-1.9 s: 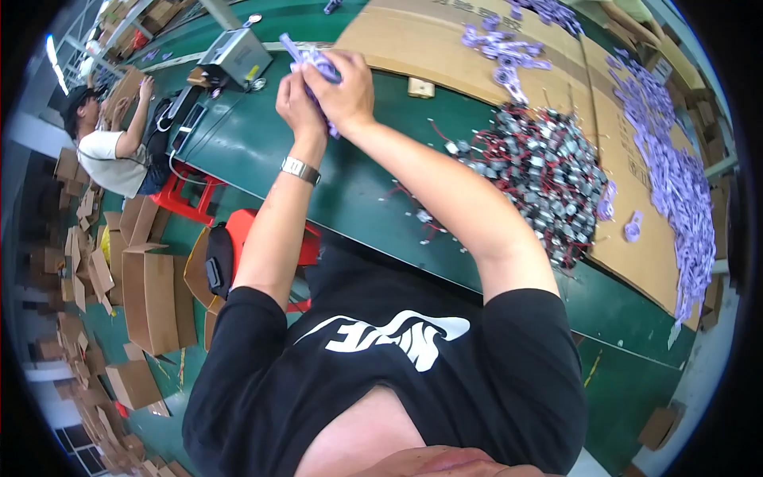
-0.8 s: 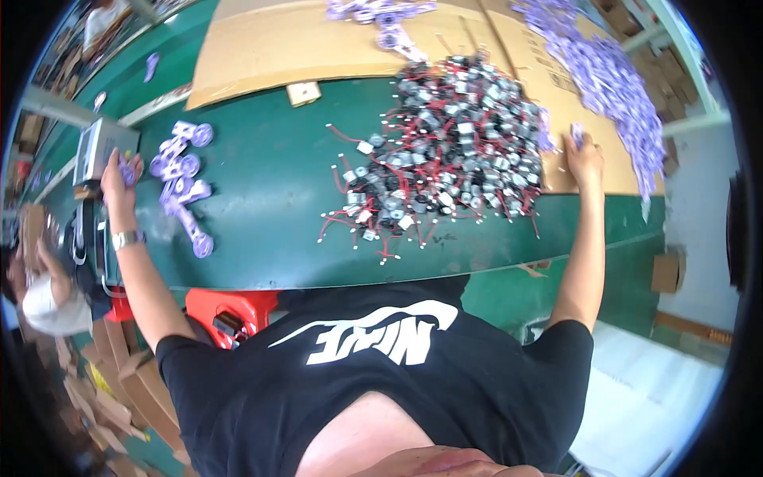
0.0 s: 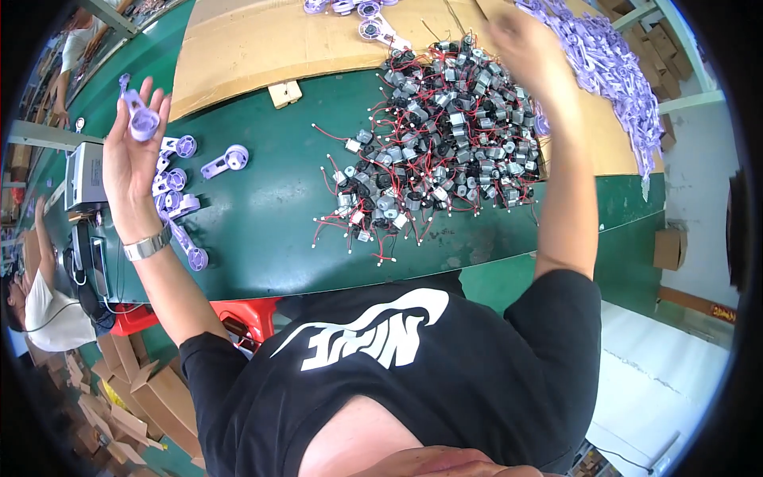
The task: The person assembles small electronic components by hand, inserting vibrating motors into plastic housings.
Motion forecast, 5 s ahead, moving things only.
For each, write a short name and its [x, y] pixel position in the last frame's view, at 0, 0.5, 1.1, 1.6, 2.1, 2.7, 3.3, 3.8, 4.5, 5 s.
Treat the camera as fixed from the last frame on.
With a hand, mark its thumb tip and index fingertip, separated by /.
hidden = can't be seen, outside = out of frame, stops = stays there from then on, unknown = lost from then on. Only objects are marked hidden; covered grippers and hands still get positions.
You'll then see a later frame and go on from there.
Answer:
purple plastic housing: [137, 110] [197, 53] [252, 50] [293, 51] [298, 50] [324, 55] [322, 55] [322, 54] stops
purple plastic housing: [541, 120] [580, 72] [234, 142] stops
small motor with red wires: [354, 144] [354, 144] [354, 144] [348, 128] [373, 83] hidden hidden hidden hidden [361, 67]
left hand: [122, 103]/[138, 89] [163, 24]/[183, 13] [174, 24]/[195, 15] [281, 32]/[303, 29] [290, 36]/[288, 38] [314, 42]/[319, 45] [319, 41]/[315, 45] stops
right hand: [487, 30]/[494, 25] [573, 77]/[590, 69] [395, 29]/[396, 24] [350, 129]/[356, 124] [351, 61]/[347, 70] [354, 58]/[358, 52] [355, 73]/[348, 54] [356, 66]/[360, 57] [351, 72]/[356, 63] [344, 69]/[352, 54]

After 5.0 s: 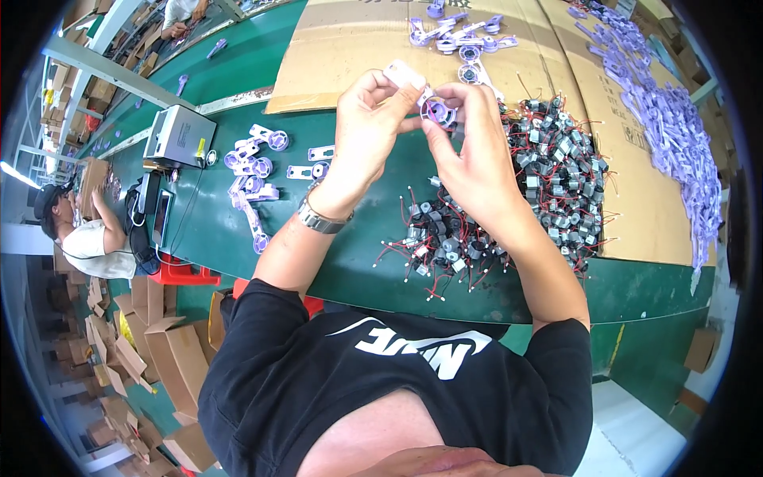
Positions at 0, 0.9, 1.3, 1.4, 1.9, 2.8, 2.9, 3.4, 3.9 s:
purple plastic housing: [422, 95] [415, 82] [424, 86] [429, 88] [427, 87] [444, 101] [439, 96] [434, 89] hidden
left hand: [418, 84]/[413, 81] [418, 84]/[410, 91] [432, 92]/[419, 87] [438, 93]/[426, 92] [435, 91]/[424, 91] [449, 105]/[441, 101] [441, 99]/[437, 94] [431, 83]/[434, 85] [333, 164]/[336, 144]
right hand: [435, 112]/[444, 100] [454, 106]/[448, 97] [440, 125]/[437, 111] [451, 119]/[454, 97] [449, 119]/[454, 99] [453, 119]/[445, 98] [449, 114]/[445, 101] [449, 94]/[439, 101] [443, 187]/[448, 169]

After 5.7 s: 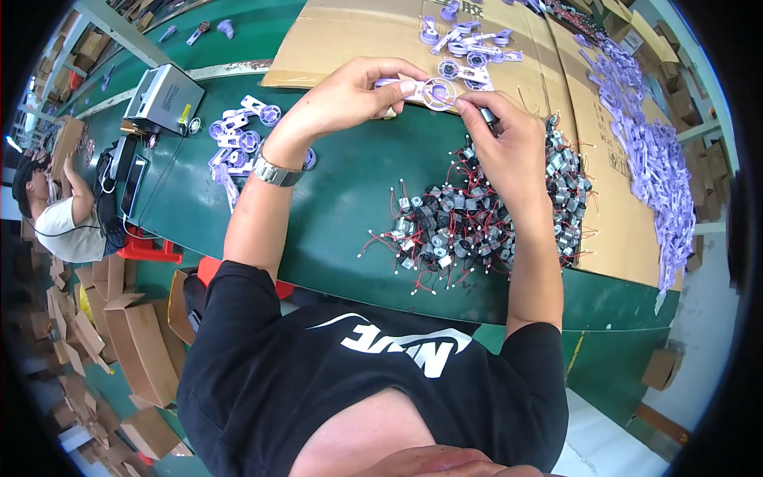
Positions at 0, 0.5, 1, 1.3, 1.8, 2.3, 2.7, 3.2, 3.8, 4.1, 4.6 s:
purple plastic housing: [422, 92] [421, 103] [428, 109] [419, 109] [419, 101] [422, 105] [427, 107] [418, 111] [420, 118] [427, 126] [427, 116]
small motor with red wires: [486, 116] [477, 128] [466, 127] [458, 118] [451, 110] [432, 124] [447, 117] [437, 114] [436, 122] [440, 132] [441, 120]
left hand: [415, 88]/[429, 85] [417, 100]/[425, 95] [424, 107]/[433, 102] [426, 104]/[435, 98] [423, 100]/[436, 84] [429, 103]/[435, 87] [436, 112]/[436, 102] [431, 104]/[433, 107] [430, 108]/[443, 105] [435, 119]/[443, 112] [431, 108]/[439, 106]
right hand: [462, 107]/[465, 101] [459, 117]/[452, 108] [446, 126]/[447, 103] [448, 125]/[454, 104] [458, 113]/[463, 94] [441, 129]/[447, 113] [458, 123]/[457, 103] [457, 126]/[458, 106] [450, 124]/[448, 103] [451, 129]/[444, 112] [445, 126]/[441, 105]

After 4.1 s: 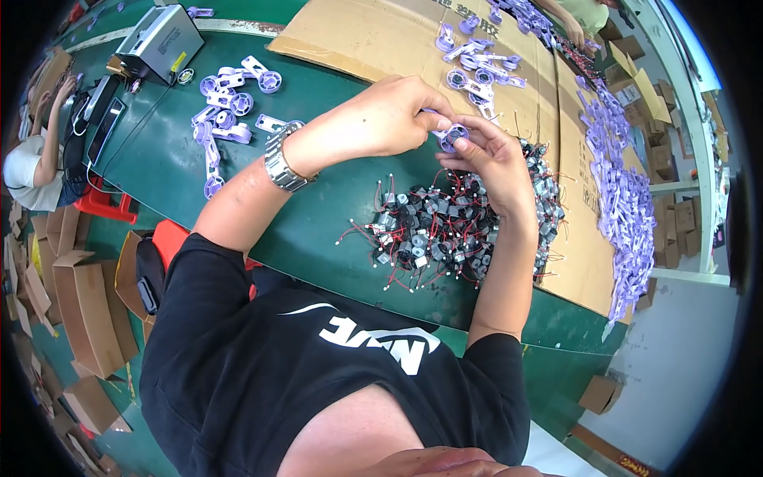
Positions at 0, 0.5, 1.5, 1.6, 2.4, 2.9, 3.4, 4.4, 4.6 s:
purple plastic housing: [273, 124] [273, 124] [283, 133] [290, 118] [461, 85] [465, 98] [460, 109] stops
small motor with red wires: hidden hidden hidden hidden [502, 133] [485, 142] [479, 135] [468, 122] [472, 123]
left hand: [445, 123]/[452, 118] [443, 112]/[449, 112] [264, 130]/[278, 110] [273, 122]/[284, 104] [454, 75]/[448, 86] [455, 79]/[450, 92] [459, 94]/[453, 107] [462, 104]/[456, 85] [462, 108]/[457, 89]
right hand: [455, 136]/[449, 119] [451, 132]/[449, 112] [421, 131]/[424, 121] [408, 161]/[415, 163] [483, 110]/[484, 104] [475, 116]/[480, 109] [463, 128]/[465, 116] [469, 133]/[480, 117] [469, 136]/[479, 121]

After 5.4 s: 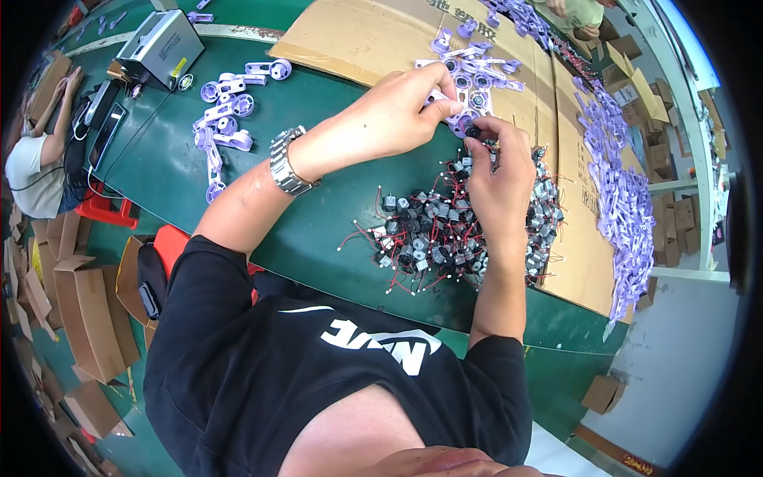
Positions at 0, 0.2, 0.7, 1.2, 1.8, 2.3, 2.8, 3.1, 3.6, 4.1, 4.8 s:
purple plastic housing: [453, 116] [453, 118] [452, 119] [460, 133] [462, 124] [487, 59] hidden hidden hidden hidden hidden
purple plastic housing: [268, 69] [268, 69] [268, 69] [268, 69] [268, 69] [272, 67] [276, 65] [327, 58] [460, 114] [465, 127] [466, 132]
small motor with red wires: hidden hidden hidden hidden hidden hidden hidden [451, 163] [484, 130] [489, 138] [478, 150]
left hand: [453, 107]/[447, 98] [456, 111]/[449, 104] [457, 108]/[449, 105] [467, 125]/[461, 118] [463, 114]/[451, 113] [293, 69]/[291, 57] [262, 71]/[263, 63] [313, 54]/[314, 55] [432, 103]/[442, 98] [439, 119]/[448, 117] [442, 124]/[456, 121]
right hand: [476, 142]/[481, 123] [471, 145]/[474, 126] [466, 140]/[473, 126] [462, 149]/[459, 124] [461, 137]/[461, 119] [487, 105]/[503, 92] [460, 170]/[461, 155] [447, 168]/[452, 156] [473, 133]/[472, 113] [467, 133]/[472, 131] [460, 146]/[460, 137]

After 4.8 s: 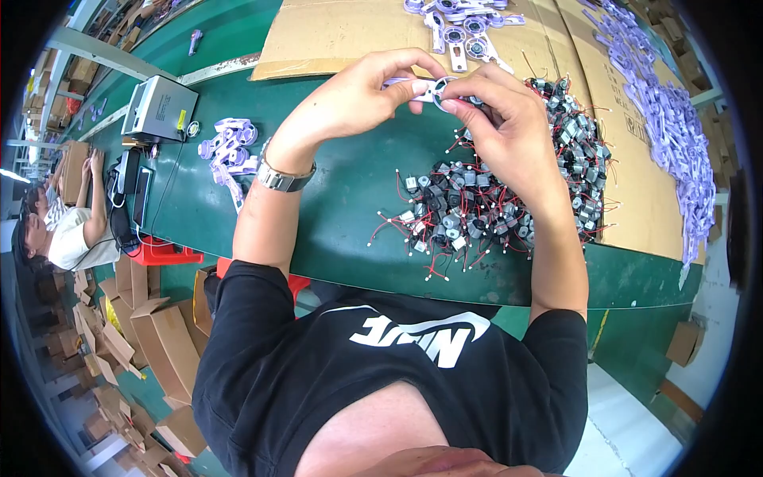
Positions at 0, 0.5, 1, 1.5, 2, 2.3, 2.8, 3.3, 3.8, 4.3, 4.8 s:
purple plastic housing: [430, 91] [427, 94] [429, 99] [429, 98] [419, 97] [413, 91] [418, 63] [422, 61] [435, 72] [456, 87] [438, 74]
small motor with red wires: [477, 104] [471, 112] [466, 121] [466, 108] [466, 96] [466, 88] [494, 72] [496, 73] [493, 86] [499, 100] [486, 84]
left hand: [428, 88]/[446, 79] [432, 93]/[446, 83] [428, 92]/[438, 87] [434, 91]/[433, 86] [441, 89]/[437, 95] [438, 80]/[440, 88] [447, 79]/[466, 59] [431, 62]/[451, 38] [452, 68]/[469, 53] [469, 90]/[481, 75] [451, 69]/[463, 63]
right hand: [455, 105]/[451, 96] [475, 116]/[455, 104] [458, 128]/[449, 88] [450, 104]/[462, 90] [454, 98]/[469, 79] [459, 109]/[464, 75] [496, 83]/[493, 57] [495, 89]/[498, 58] [485, 101]/[480, 56] [486, 99]/[479, 75] [474, 92]/[463, 62]

